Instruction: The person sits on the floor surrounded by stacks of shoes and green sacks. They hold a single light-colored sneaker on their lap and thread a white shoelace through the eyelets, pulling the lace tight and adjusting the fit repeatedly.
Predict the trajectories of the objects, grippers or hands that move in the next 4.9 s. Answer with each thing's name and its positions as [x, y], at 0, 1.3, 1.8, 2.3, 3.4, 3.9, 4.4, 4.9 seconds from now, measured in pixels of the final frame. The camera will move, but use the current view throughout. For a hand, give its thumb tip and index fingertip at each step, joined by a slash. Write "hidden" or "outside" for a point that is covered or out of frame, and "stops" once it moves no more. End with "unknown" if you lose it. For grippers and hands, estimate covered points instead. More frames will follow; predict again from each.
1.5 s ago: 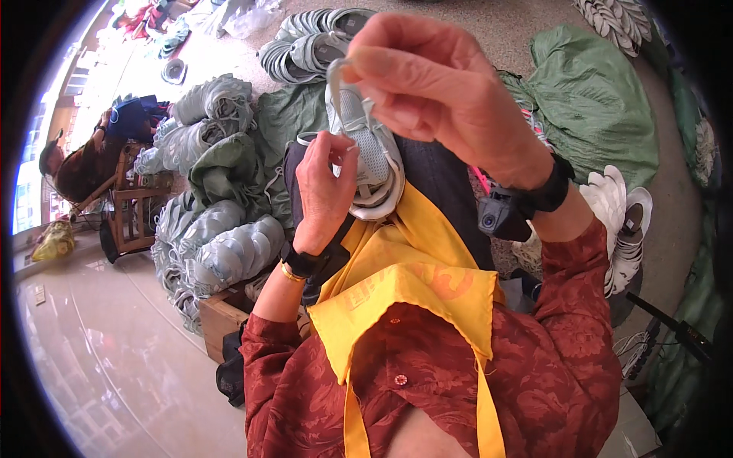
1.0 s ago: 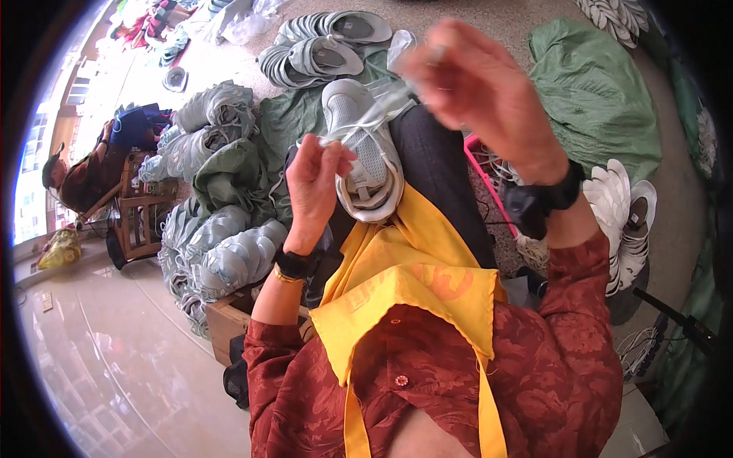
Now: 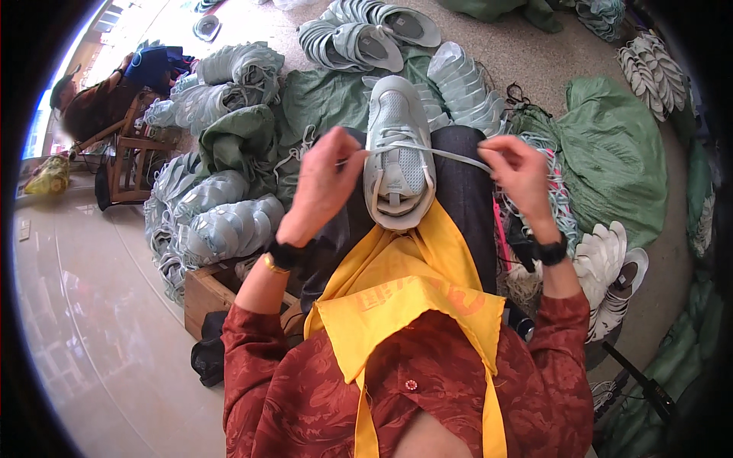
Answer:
left hand: [360, 154]/[351, 151] [387, 140]/[379, 136] [385, 135]/[380, 131] [384, 125]/[380, 119] [394, 137]/[390, 135] [394, 135]/[389, 135] [388, 134]/[385, 132] [384, 134]/[382, 130]
right hand: [485, 152]/[485, 148] [424, 136]/[431, 140] [414, 137]/[421, 136] [409, 146]/[415, 135] [409, 138]/[411, 130] [413, 139]/[416, 136] [414, 136]/[420, 136] [420, 135]/[421, 131]

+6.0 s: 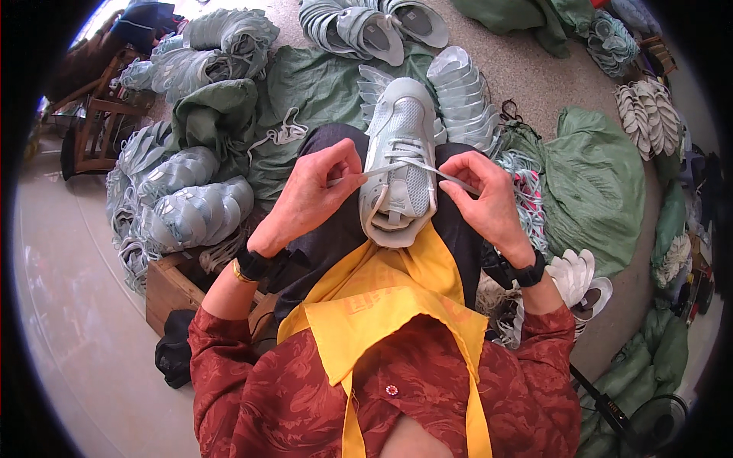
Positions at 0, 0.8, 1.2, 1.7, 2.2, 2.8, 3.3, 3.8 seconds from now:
left hand: [361, 178]/[348, 177] [363, 180]/[353, 176] [376, 160]/[375, 157] [330, 175]/[323, 171] [332, 178]/[323, 176] [325, 173]/[315, 170] [222, 183]/[216, 181] [143, 188]/[139, 191]
right hand: [444, 183]/[449, 170] [440, 174]/[441, 158] [419, 154]/[420, 138] [457, 173]/[458, 167] [441, 174]/[442, 168] [460, 180]/[462, 175] [553, 224]/[554, 220] [575, 243]/[576, 240]

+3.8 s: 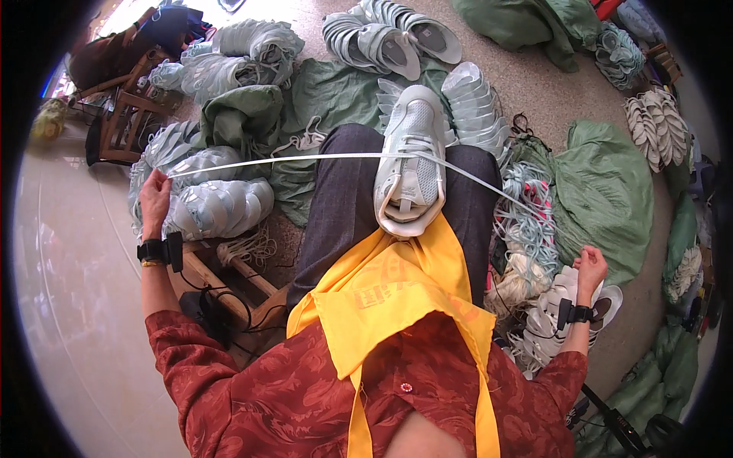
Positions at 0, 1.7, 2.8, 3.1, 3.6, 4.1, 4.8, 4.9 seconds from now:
left hand: [168, 177]/[163, 180] [372, 161]/[368, 161] [383, 157]/[379, 154] [392, 158]/[387, 155] [391, 159]/[385, 156] [399, 174]/[392, 159] stops
right hand: [584, 249]/[584, 246] [449, 158]/[447, 154] [442, 162]/[444, 159] [442, 160]/[446, 158] [439, 173]/[447, 163] [445, 173]/[449, 167] [448, 164]/[453, 159] [441, 164]/[446, 160]

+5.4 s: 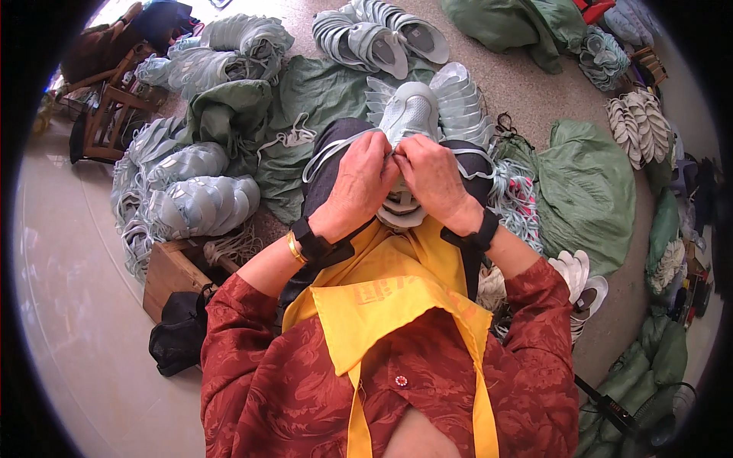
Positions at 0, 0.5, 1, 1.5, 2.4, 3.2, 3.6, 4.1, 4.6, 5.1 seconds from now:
pale flat shoelace: [394, 149] [428, 145] [435, 138] [422, 157] [413, 158] [414, 162] [415, 159] [416, 157] [413, 159] [412, 147]
left hand: [390, 159]/[386, 149] [395, 161]/[392, 152] [418, 158]/[418, 155] [225, 126]/[226, 137] [387, 149]/[384, 145] [397, 164]/[389, 158] [402, 166]/[390, 162] [402, 166]/[391, 161] [385, 176]/[375, 170] [394, 154]/[384, 150]
right hand: [400, 156]/[404, 153] [490, 140]/[492, 154] [472, 111]/[460, 121] [561, 194]/[556, 203] [473, 185]/[471, 175] [452, 163]/[455, 153] [435, 148]/[436, 149] [425, 141]/[428, 147] [438, 173]/[441, 166] [428, 155]/[433, 149]

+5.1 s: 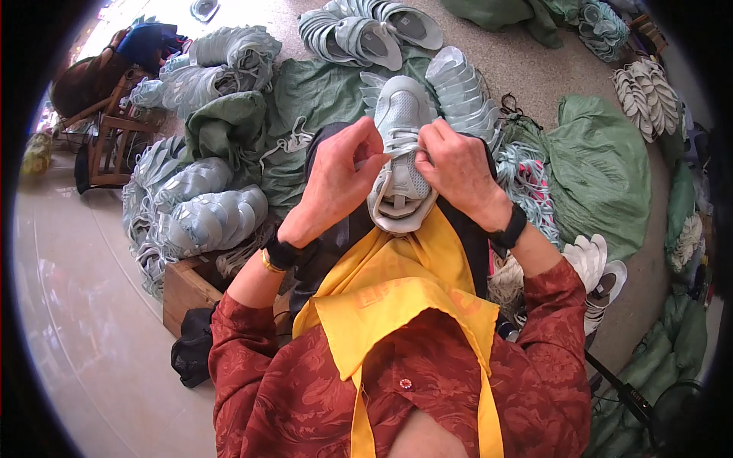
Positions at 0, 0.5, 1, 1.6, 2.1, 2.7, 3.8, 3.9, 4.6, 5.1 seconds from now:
pale flat shoelace: [402, 148] [402, 161] [405, 161] [403, 161] [404, 161] [407, 158] [426, 164] [427, 164] [411, 153] [409, 144]
left hand: [383, 158]/[371, 156] [370, 177]/[359, 177] [383, 178]/[370, 179] [374, 171]/[364, 175] [359, 172]/[352, 171] [359, 175]/[352, 176] [386, 166]/[382, 168] [389, 167]/[384, 168] [398, 174]/[392, 161] [392, 150]/[389, 146]
right hand: [421, 153]/[426, 146] [441, 181]/[446, 175] [429, 172]/[439, 154] [435, 168]/[435, 157] [447, 170]/[448, 161] [460, 155]/[463, 157] [520, 146]/[523, 173] [522, 146]/[522, 171] [425, 174]/[426, 165] [426, 163]/[432, 161]

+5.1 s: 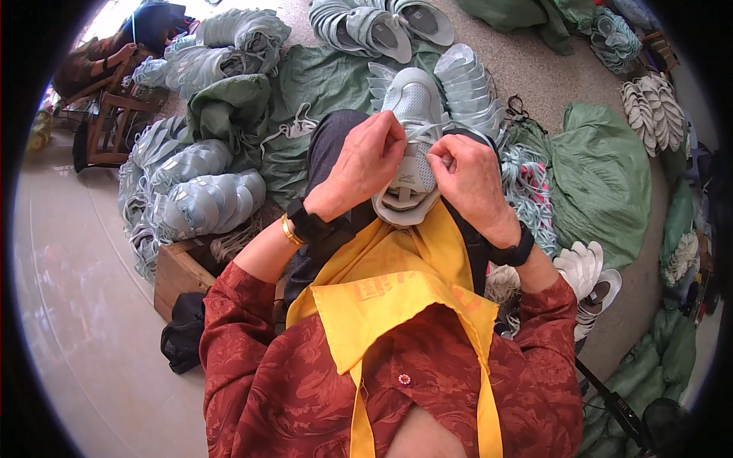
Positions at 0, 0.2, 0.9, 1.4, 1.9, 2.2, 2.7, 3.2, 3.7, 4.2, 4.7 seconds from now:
pale flat shoelace: [418, 136] [416, 136] [415, 143] [415, 143] [409, 141] [410, 142] [393, 141] [385, 142] [406, 143] stops
left hand: [400, 140]/[397, 137] [400, 142]/[396, 138] [402, 139]/[396, 136] [403, 151]/[400, 146] [394, 146]/[390, 143] [402, 146]/[390, 146] [255, 120]/[253, 129] [259, 139]/[252, 135] [381, 146]/[376, 136] [379, 143]/[372, 141] [325, 142]/[316, 145]
right hand: [434, 156]/[440, 155] [431, 153]/[436, 152] [421, 147]/[423, 151] [422, 148]/[423, 152] [420, 145]/[421, 146] [421, 146]/[422, 145] [439, 143]/[439, 145] [417, 170]/[435, 154] [431, 163]/[441, 157] [436, 154]/[431, 151] [446, 156]/[444, 143]

